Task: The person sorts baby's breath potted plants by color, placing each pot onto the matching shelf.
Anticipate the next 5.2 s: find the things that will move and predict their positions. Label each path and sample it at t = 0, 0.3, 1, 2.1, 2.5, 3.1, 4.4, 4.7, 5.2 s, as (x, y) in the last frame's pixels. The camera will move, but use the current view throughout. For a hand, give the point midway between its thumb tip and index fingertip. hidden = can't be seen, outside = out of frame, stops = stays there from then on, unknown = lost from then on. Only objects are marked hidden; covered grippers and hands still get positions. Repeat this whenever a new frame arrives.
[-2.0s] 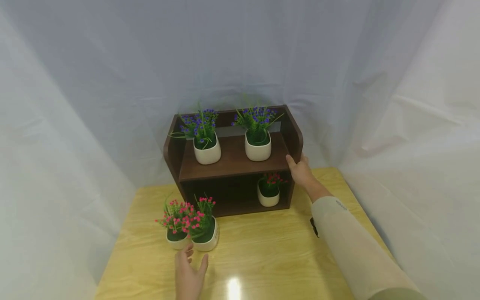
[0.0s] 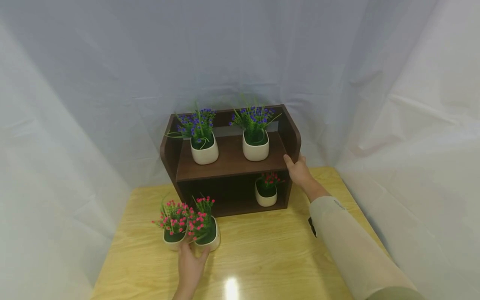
white pot with pink flowers: (205, 230) (205, 229) (206, 229) (224, 213) (229, 209) (232, 205) (236, 195) stops
left hand: (197, 237) (198, 233) (201, 233) (216, 216) (222, 212) (227, 206) (230, 197) stops

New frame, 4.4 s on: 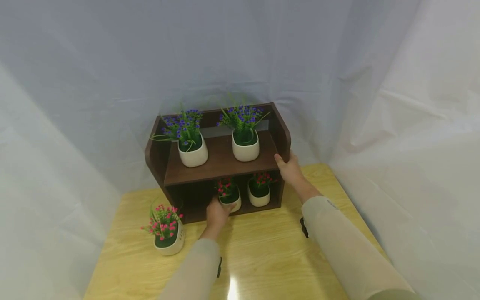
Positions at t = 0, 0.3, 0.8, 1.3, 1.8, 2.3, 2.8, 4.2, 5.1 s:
white pot with pink flowers: (167, 235) (167, 235) (167, 235) (167, 235) (167, 235) (167, 235) (167, 235) (168, 234) (186, 234)
left hand: (223, 198) (222, 199) (219, 199) (211, 216) (196, 240) (169, 254) (158, 256) (162, 239) (179, 238)

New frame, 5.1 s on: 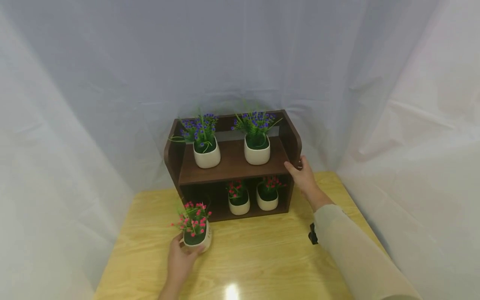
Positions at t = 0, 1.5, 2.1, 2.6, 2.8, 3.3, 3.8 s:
white pot with pink flowers: (196, 232) (208, 207) (209, 202) stops
left hand: (189, 236) (204, 212) (204, 207) (203, 206) (203, 206) (204, 206) (201, 212)

